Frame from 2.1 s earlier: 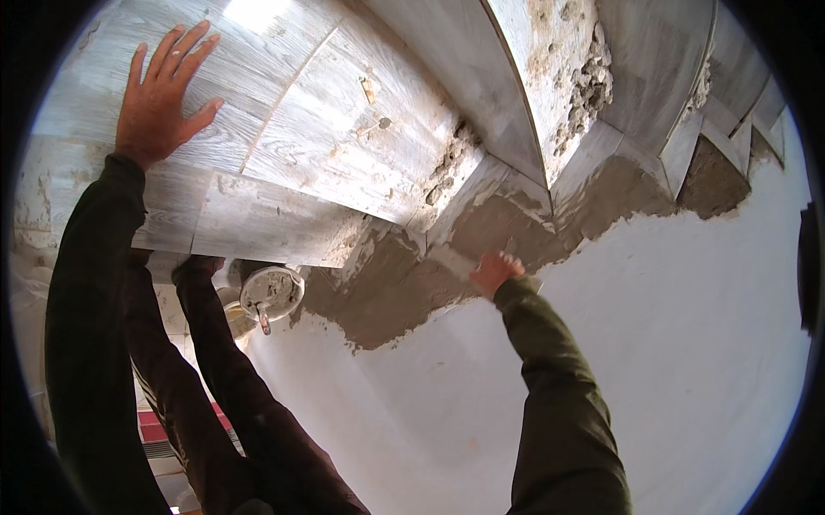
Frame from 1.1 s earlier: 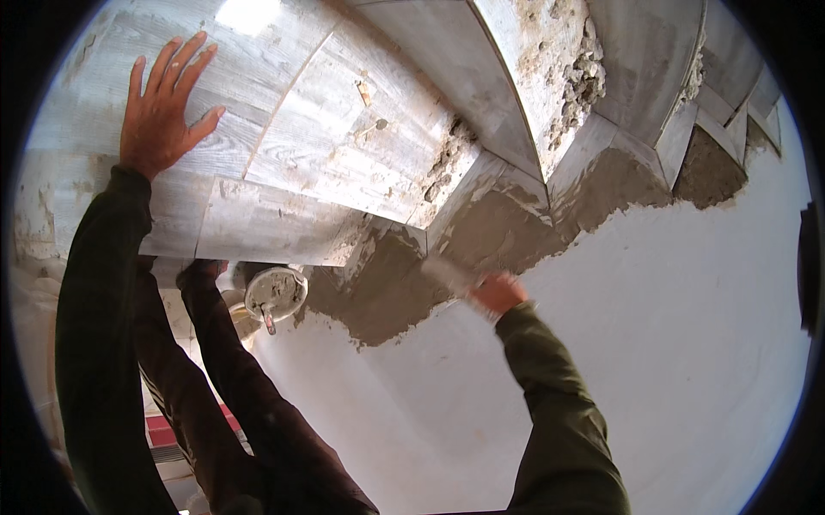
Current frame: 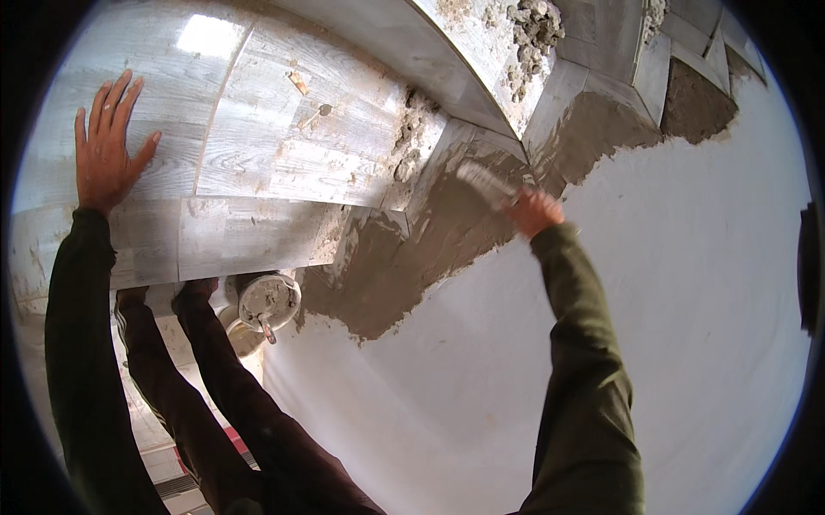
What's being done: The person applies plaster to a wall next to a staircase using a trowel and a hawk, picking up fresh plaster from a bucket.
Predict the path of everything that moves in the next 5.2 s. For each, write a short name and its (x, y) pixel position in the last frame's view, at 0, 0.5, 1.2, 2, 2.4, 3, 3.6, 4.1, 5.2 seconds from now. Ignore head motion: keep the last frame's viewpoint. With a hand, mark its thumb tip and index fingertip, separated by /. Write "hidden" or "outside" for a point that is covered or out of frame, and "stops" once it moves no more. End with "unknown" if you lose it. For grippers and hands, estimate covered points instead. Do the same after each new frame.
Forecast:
long flat plastering trowel: (503, 196) (531, 185) (388, 349) (340, 259) (397, 272) (416, 209) (452, 240) (491, 225) (457, 210)
right hand: (503, 206)/(524, 197) (516, 198)/(539, 191) (380, 385)/(377, 375) (336, 247)/(336, 252) (393, 256)/(397, 261) (406, 200)/(407, 206) (441, 241)/(430, 242) (476, 221)/(469, 230) (447, 198)/(442, 209)

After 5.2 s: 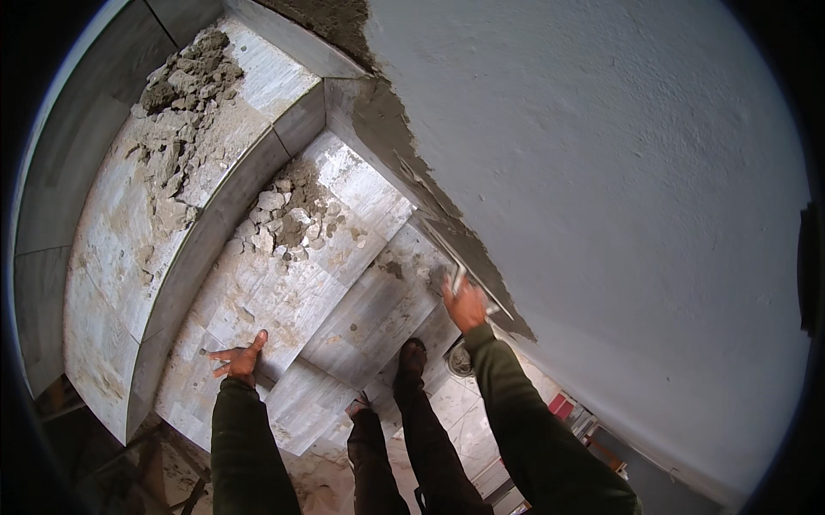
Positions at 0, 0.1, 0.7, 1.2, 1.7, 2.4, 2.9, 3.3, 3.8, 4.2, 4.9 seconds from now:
long flat plastering trowel: (465, 267) (458, 248) (474, 231) (470, 247) (442, 215) (425, 193) (471, 210) (453, 371) (405, 331) (427, 326) (423, 321)
left hand: (264, 332)/(210, 360) (267, 332)/(211, 358) (262, 334)/(212, 360) (267, 333)/(217, 359) (267, 331)/(217, 359) (274, 335)/(221, 357) (268, 338)/(214, 362) (259, 329)/(210, 353) (191, 331)/(190, 316) (412, 351)/(409, 334) (412, 331)/(418, 315)
right hand: (443, 284)/(458, 275) (433, 261)/(449, 257) (436, 245)/(454, 240) (448, 271)/(457, 275) (419, 231)/(436, 234) (402, 213)/(422, 220) (427, 236)/(435, 245) (434, 394)/(450, 381) (397, 361)/(400, 351) (419, 354)/(426, 341) (480, 365)/(493, 360)

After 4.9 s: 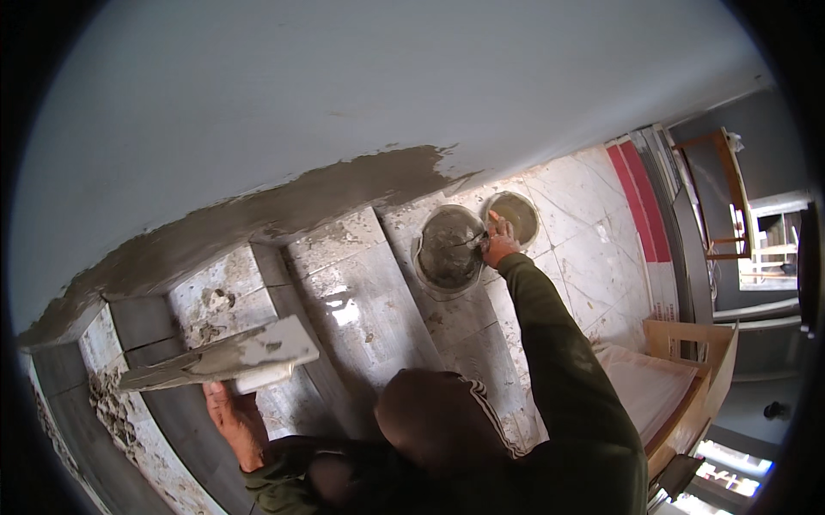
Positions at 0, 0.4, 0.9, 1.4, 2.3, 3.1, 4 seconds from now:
long flat plastering trowel: (226, 357) (245, 358) (290, 341) (295, 342) (239, 391) (187, 403) (134, 443)
putty knife with wide blade: (474, 241) (477, 258) (491, 255) (344, 309) (219, 299) (264, 321) (181, 417)
left hand: (211, 387)/(214, 358) (226, 376)/(232, 351) (273, 344)/(282, 326) (283, 357)/(291, 331) (255, 423)/(257, 395) (186, 415)/(182, 384) (166, 474)/(144, 440)
right hand: (482, 244)/(488, 221) (491, 251)/(496, 250) (505, 291)/(505, 283) (388, 323)/(352, 294) (269, 343)/(224, 314) (315, 349)/(265, 332) (218, 420)/(170, 418)

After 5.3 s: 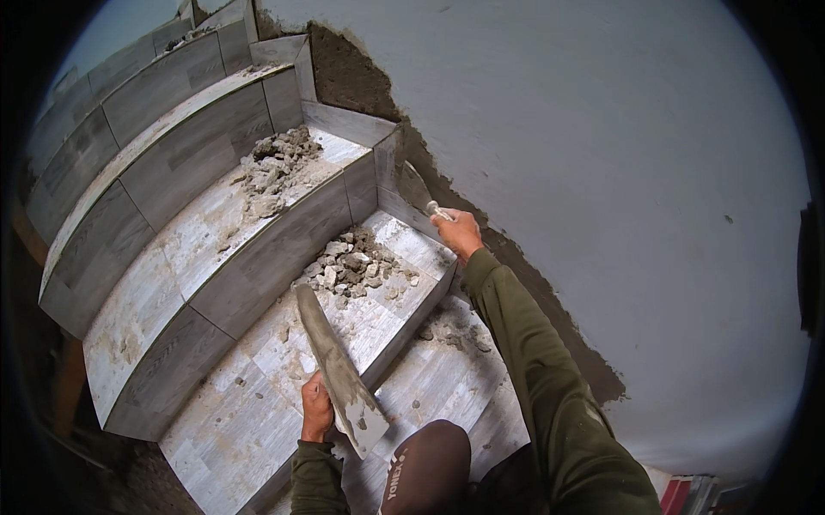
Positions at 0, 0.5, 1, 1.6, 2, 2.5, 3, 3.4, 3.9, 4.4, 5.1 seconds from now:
long flat plastering trowel: (338, 371) (329, 371) (332, 376) (309, 365) (426, 345) (480, 337) (492, 269) (465, 230) (503, 241) (453, 199) (450, 207)
putty knife with wide blade: (424, 198) (485, 276) (461, 228) (583, 459) (569, 433) hidden hidden hidden hidden hidden hidden
left hand: (322, 377)/(339, 369) (315, 378)/(331, 371) (318, 381)/(333, 372) (307, 376)/(311, 369) (412, 349)/(419, 333) (487, 352)/(475, 347) (317, 377)/(297, 366) (312, 379)/(291, 369) (339, 336)/(323, 328) (342, 339)/(329, 337) (322, 335)/(316, 338)
right hand: (434, 218)/(440, 212) (497, 303)/(501, 294) (473, 250)/(481, 246) (584, 463)/(591, 468) (566, 429)/(574, 429) (492, 385)/(495, 357) (480, 301)/(495, 296) (452, 261)/(468, 255) (488, 272)/(504, 269) (443, 233)/(460, 228) (439, 237)/(454, 233)

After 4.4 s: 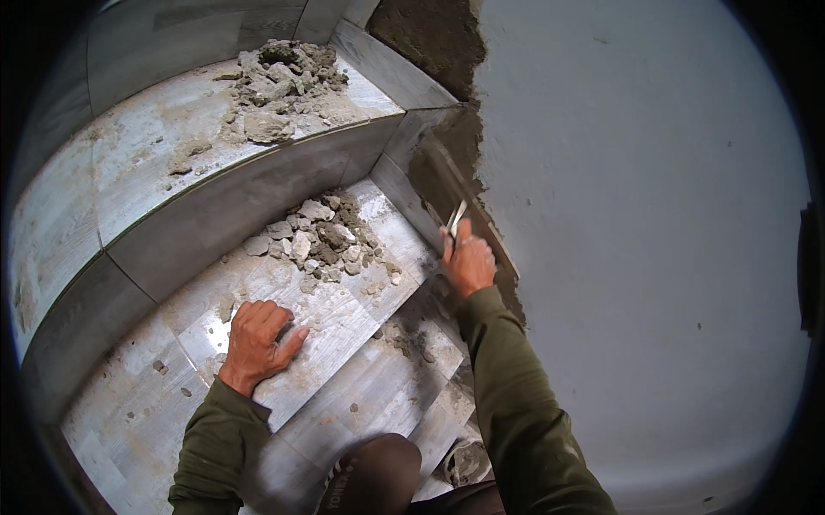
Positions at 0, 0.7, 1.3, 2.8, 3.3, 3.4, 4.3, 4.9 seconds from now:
long flat plastering trowel: (467, 203) (460, 210) (459, 214) (487, 192) (494, 189) (519, 202) (516, 163) (479, 226)
left hand: (304, 332)/(286, 325) (281, 323)/(269, 324) (275, 321)/(267, 323) (267, 318)/(260, 323) (264, 319)/(261, 323) (263, 321)/(259, 326) (270, 322)/(261, 324) (270, 323)/(262, 325)
right hand: (442, 235)/(461, 236) (436, 237)/(452, 239) (433, 241)/(452, 242) (454, 214)/(472, 222) (465, 208)/(480, 217) (484, 221)/(496, 233) (484, 191)/(499, 204) (452, 257)/(462, 259)

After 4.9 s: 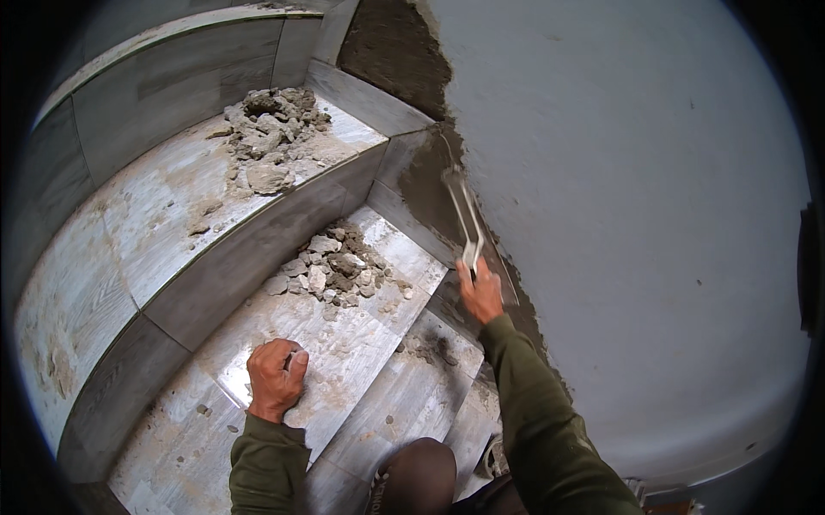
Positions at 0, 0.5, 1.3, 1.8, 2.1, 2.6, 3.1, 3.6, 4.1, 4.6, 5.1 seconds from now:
long flat plastering trowel: (480, 232) (485, 174) (487, 176) (490, 164) (453, 240) (510, 201) (500, 250) (500, 266) (491, 291) (507, 309) (542, 306)
left hand: (306, 352)/(297, 356) (306, 351)/(301, 356) (298, 348)/(295, 354) (296, 348)/(297, 353) (300, 347)/(298, 352) (293, 348)/(293, 354) (294, 348)/(293, 354) (304, 351)/(297, 356) (294, 349)/(293, 353) (288, 344)/(289, 347) (285, 343)/(286, 347)
right hand: (459, 264)/(469, 264) (465, 197)/(484, 204) (457, 197)/(475, 206) (462, 187)/(481, 195) (437, 272)/(456, 270) (482, 227)/(497, 237) (482, 278)/(500, 280) (490, 297)/(500, 295) (475, 315)/(490, 319) (486, 333)/(500, 337) (521, 333)/(532, 336)

